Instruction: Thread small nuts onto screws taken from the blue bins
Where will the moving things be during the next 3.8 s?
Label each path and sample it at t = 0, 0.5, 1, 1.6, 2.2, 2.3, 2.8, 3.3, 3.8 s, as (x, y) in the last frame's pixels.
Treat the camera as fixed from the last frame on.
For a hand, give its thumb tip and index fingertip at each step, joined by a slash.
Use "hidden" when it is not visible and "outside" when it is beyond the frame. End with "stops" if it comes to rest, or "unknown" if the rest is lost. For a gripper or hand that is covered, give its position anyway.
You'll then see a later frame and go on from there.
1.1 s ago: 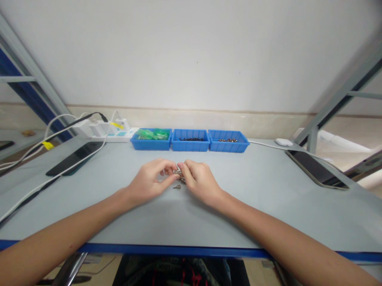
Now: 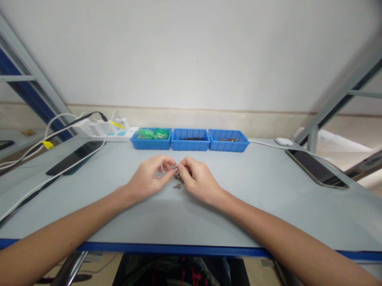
small silver screw: (175, 167) (175, 166) (176, 165) (176, 166) (174, 166) (175, 167) (215, 131) hidden hidden
small silver nut: (174, 167) (173, 166) (175, 165) (176, 166) (173, 166) (173, 167) (214, 132) hidden hidden
left hand: (174, 170)/(174, 166) (174, 169)/(173, 165) (174, 168)/(174, 165) (174, 168)/(177, 168) (175, 169)/(174, 166) (174, 170)/(175, 167) (177, 174)/(179, 162) (178, 185)/(179, 182) (177, 189)/(179, 185)
right hand: (179, 167)/(180, 174) (179, 167)/(178, 171) (181, 167)/(179, 166) (179, 169)/(176, 166) (178, 168)/(177, 169) (178, 168)/(178, 172) (217, 133)/(217, 131) (239, 125)/(237, 128) (190, 177)/(186, 167)

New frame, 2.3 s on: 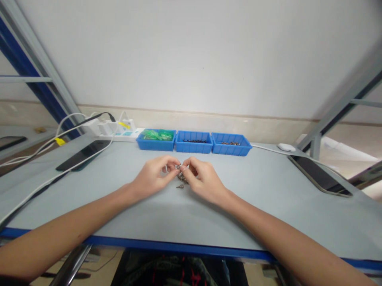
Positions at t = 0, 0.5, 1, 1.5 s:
small silver screw: (179, 167) (219, 134) hidden hidden
small silver nut: (178, 167) (218, 135) hidden hidden
left hand: (179, 170)/(179, 167) (181, 174)/(183, 162) (181, 185)/(182, 182) (181, 189)/(182, 185)
right hand: (182, 168)/(182, 172) (221, 136)/(221, 134) (242, 129)/(240, 132) (194, 177)/(190, 167)

